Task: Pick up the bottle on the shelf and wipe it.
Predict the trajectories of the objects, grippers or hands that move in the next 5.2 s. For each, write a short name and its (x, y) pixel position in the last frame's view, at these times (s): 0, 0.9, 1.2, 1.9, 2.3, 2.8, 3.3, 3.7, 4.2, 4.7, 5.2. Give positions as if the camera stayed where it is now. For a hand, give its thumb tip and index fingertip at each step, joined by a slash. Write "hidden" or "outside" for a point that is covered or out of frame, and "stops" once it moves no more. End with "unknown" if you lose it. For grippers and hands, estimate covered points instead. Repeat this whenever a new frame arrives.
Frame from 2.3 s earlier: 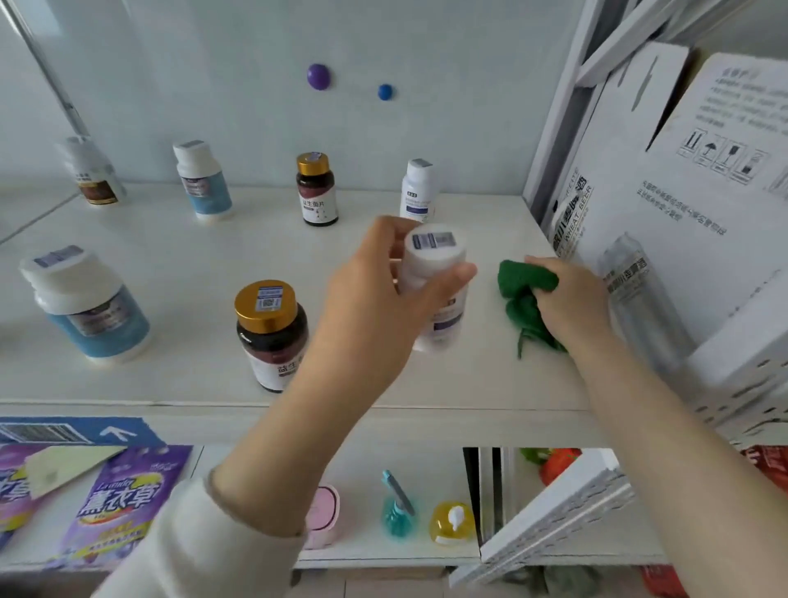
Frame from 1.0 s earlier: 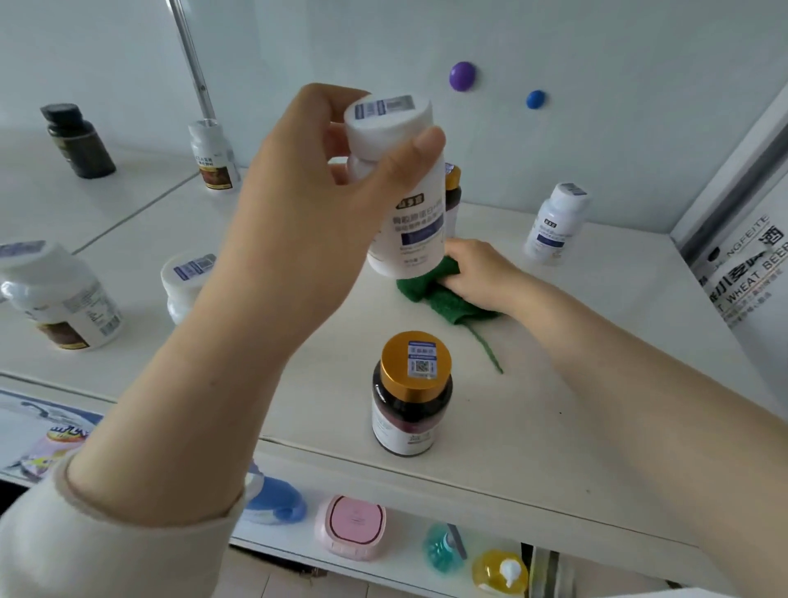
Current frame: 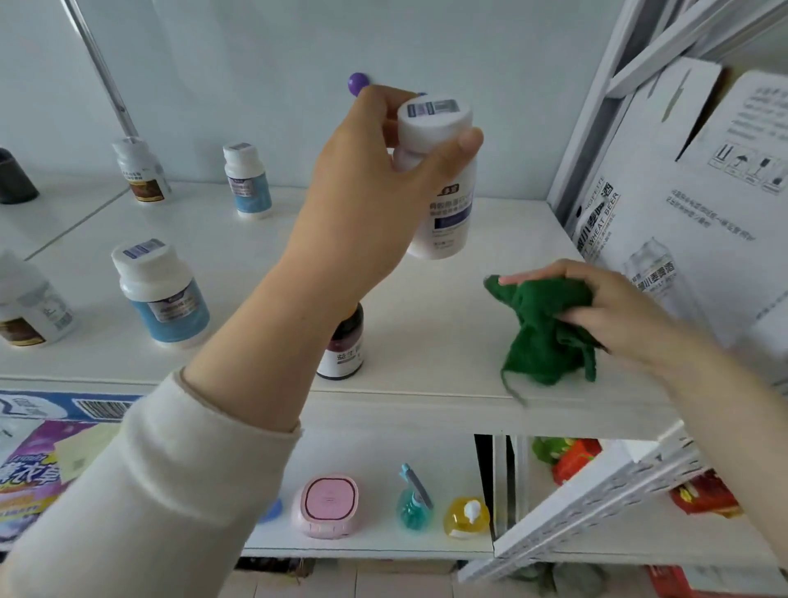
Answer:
green cloth: (545, 328) (560, 287) (525, 385) (592, 459) (554, 590) outside outside outside outside outside outside
white bottle with navy-striped label: (437, 180) (486, 248) (476, 281) (476, 303) stops
left hand: (475, 119)/(439, 105) (513, 220)/(491, 194) (505, 271)/(488, 246) (539, 331)/(490, 261) (501, 531)/(510, 526) (379, 583)/outside outside outside (165, 567)/outside outside (7, 550)/(9, 542)
right hand: (540, 314)/(512, 291) (577, 270)/(555, 251) (529, 374)/(486, 339) (581, 437)/(572, 393) (569, 559)/(495, 511) outside/(419, 572) outside outside outside (472, 530)/(464, 541) (636, 452)/(606, 418)

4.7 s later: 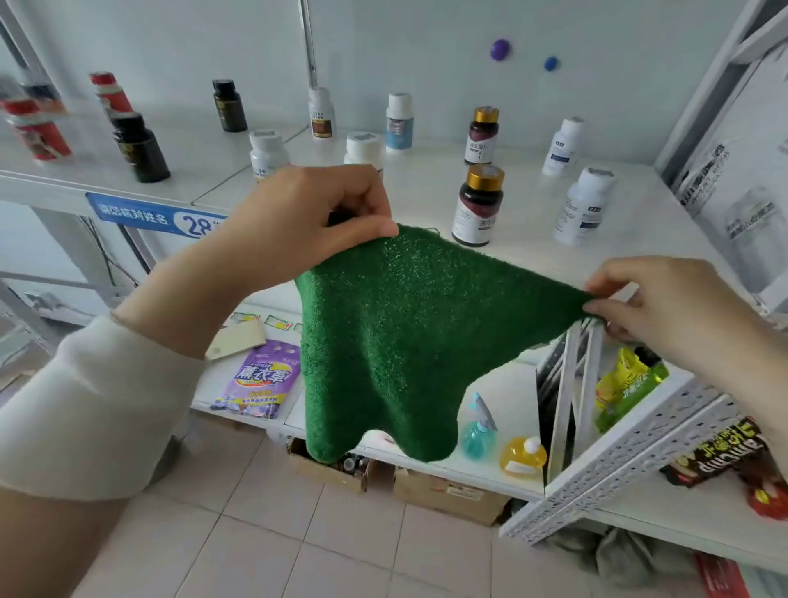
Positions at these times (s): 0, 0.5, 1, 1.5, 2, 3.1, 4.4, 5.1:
green cloth: (412, 333) (485, 291) (492, 313) (540, 312) (752, 324) (712, 218) (656, 225) (533, 186)
white bottle with navy-striped label: (584, 206) (584, 206) (584, 206) (584, 206) (584, 206) (584, 206) (595, 207) (607, 207)
left hand: (399, 229)/(390, 230) (361, 219)/(363, 216) (481, 152)/(489, 150) (510, 180)/(564, 160) (683, 327)/(647, 288) (686, 147)/(680, 139) (637, 190)/(630, 168) (638, 192)/(627, 156)
right hand: (577, 301)/(574, 300) (704, 190)/(688, 181) (577, 160)/(566, 161) (593, 168)/(595, 153) outside outside/(784, 130) (618, 228)/(609, 202) (524, 198)/(504, 179)

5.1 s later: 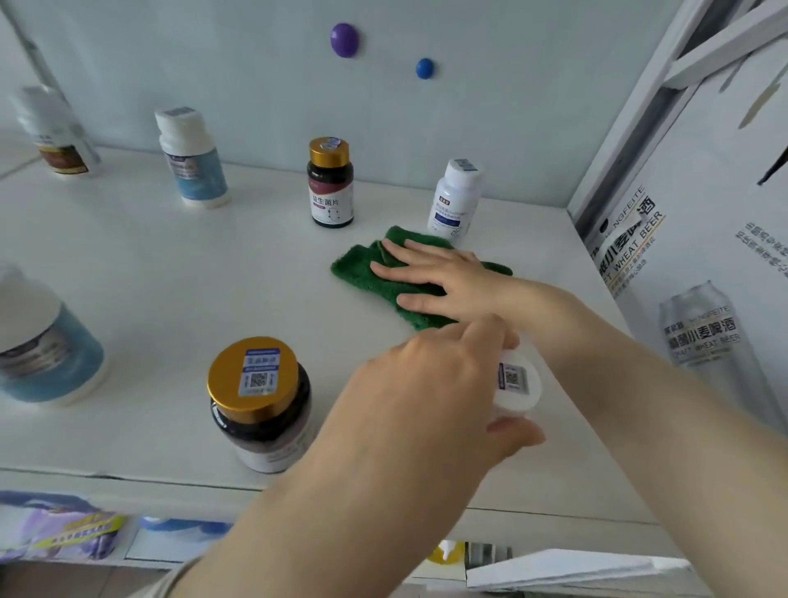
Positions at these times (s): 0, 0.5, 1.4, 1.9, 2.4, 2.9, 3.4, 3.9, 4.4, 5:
green cloth: (406, 277) (388, 304) (327, 311) (334, 275) (353, 329) (217, 517) outside (53, 187) (17, 275) outside
white bottle with navy-striped label: (511, 392) (481, 412) (481, 412) (481, 412) (481, 412) (481, 412) (481, 412) (481, 412) hidden hidden
dark bottle with gold cap: (261, 404) (196, 382) (26, 325) outside (101, 315) (228, 316) (275, 372) stops
left hand: (566, 404)/(542, 307) (446, 381)/(412, 268) outside/(42, 201) outside (45, 300)/(131, 217) (247, 301)/(246, 243) (238, 314)/(263, 247) outside outside outside
right hand: (392, 299)/(363, 263) (354, 316)/(318, 270) (264, 322)/(255, 285) (261, 271)/(277, 234) (282, 311)/(294, 272) (165, 543)/(164, 502) outside/(31, 556) outside outside outside

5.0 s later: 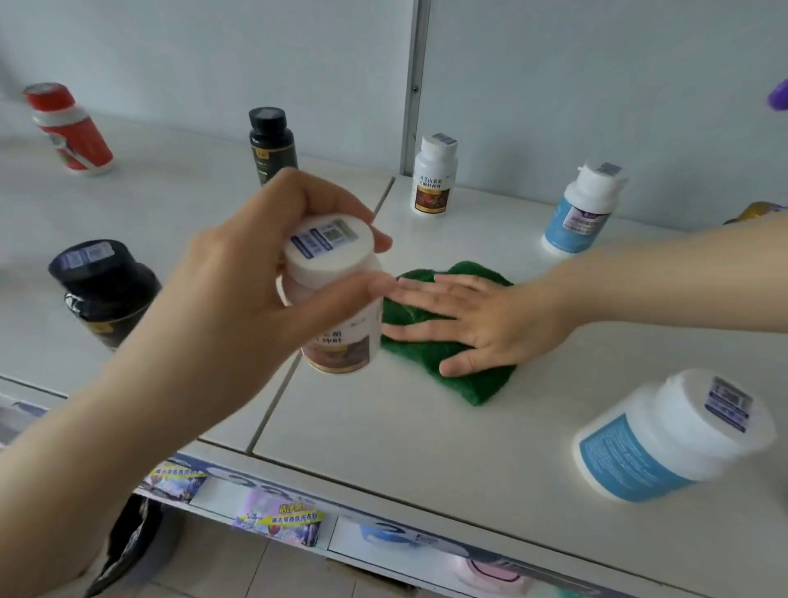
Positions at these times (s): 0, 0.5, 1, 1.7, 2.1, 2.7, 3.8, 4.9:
green cloth: (453, 330) (361, 451) (464, 295) outside (259, 500) (174, 332) (155, 372) (153, 391)
white bottle with brown label: (335, 296) (240, 290) (333, 265) (441, 355) (453, 361) stops
black bottle: (108, 293) (108, 293) (108, 293) (108, 293) (108, 293) outside (46, 238) (61, 277)
left hand: (406, 277)/(380, 221) (233, 260)/(258, 199) (371, 234)/(346, 189) (491, 354)/(471, 293) (230, 268)/(264, 212) outside (39, 212)/(53, 155) (63, 254)/(88, 200)
right hand: (432, 361)/(385, 308) (275, 483)/(276, 383) (382, 275)/(393, 245) (434, 584)/(435, 512) (269, 446)/(283, 394) (129, 314)/(150, 292) (98, 360)/(132, 317) (137, 373)/(130, 323)

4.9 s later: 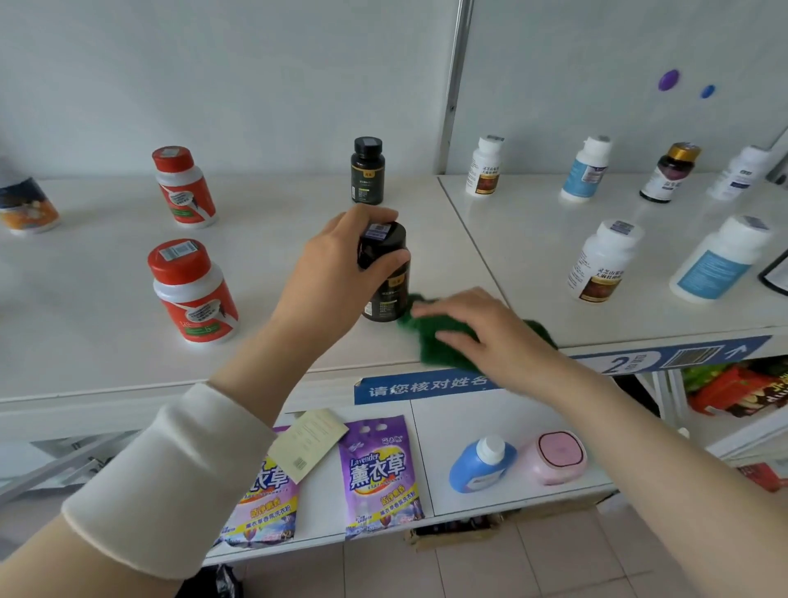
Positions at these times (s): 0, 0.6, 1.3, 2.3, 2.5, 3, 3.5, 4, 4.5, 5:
green cloth: (456, 335) (475, 335) (255, 199) (222, 262) (123, 348) (196, 307) (259, 282) (147, 433) (121, 468) outside
black bottle: (384, 271) (401, 283) (389, 285) (389, 285) (389, 285) (389, 285) (389, 285) (389, 285) (389, 285) hidden
red and white bottle with red cap: (193, 291) (193, 291) (193, 291) (20, 257) (3, 234) (69, 228) (117, 243) (209, 290) (232, 293) (232, 293)
left hand: (402, 249)/(395, 211) (421, 261)/(411, 224) (162, 175)/(166, 150) outside outside (30, 196)/outside (73, 215)/(42, 173) (167, 277)/(157, 230) (7, 305)/(14, 256) outside
right hand: (433, 331)/(406, 302) (462, 328)/(444, 299) (231, 146)/(203, 120) (211, 267)/(205, 246) (121, 350)/(91, 331) (186, 303)/(161, 278) (254, 284)/(233, 259) (155, 404)/(86, 385) (110, 440)/(119, 423) outside

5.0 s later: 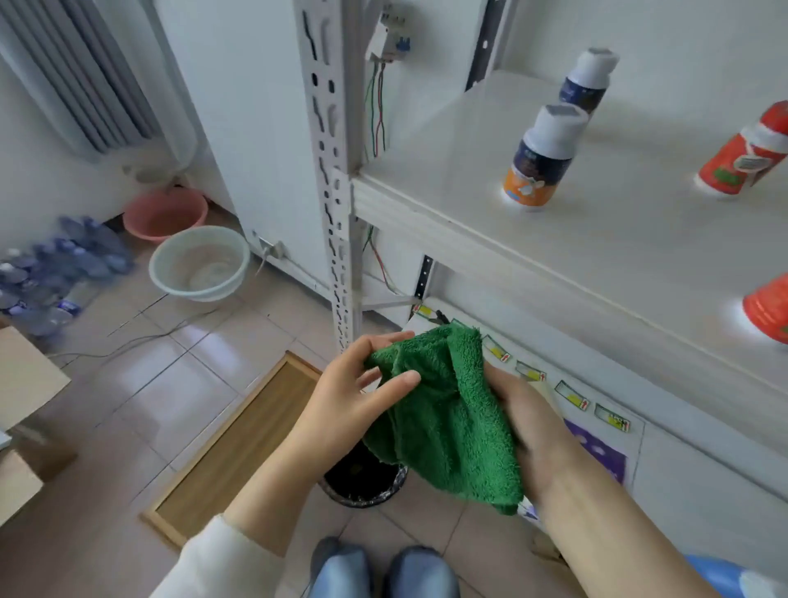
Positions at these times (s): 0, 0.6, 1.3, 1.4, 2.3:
green cloth: (449, 413) (282, 419) (270, 427) (261, 422) (303, 402)
left hand: (423, 377)/(415, 353) (248, 414)/(235, 421) (234, 419)/(249, 408) (231, 423)/(241, 415) (285, 413)/(278, 419)
right hand: (459, 341)/(411, 369) (305, 384)/(297, 381) (281, 410)/(277, 404) (279, 418)/(281, 414) (311, 386)/(315, 373)

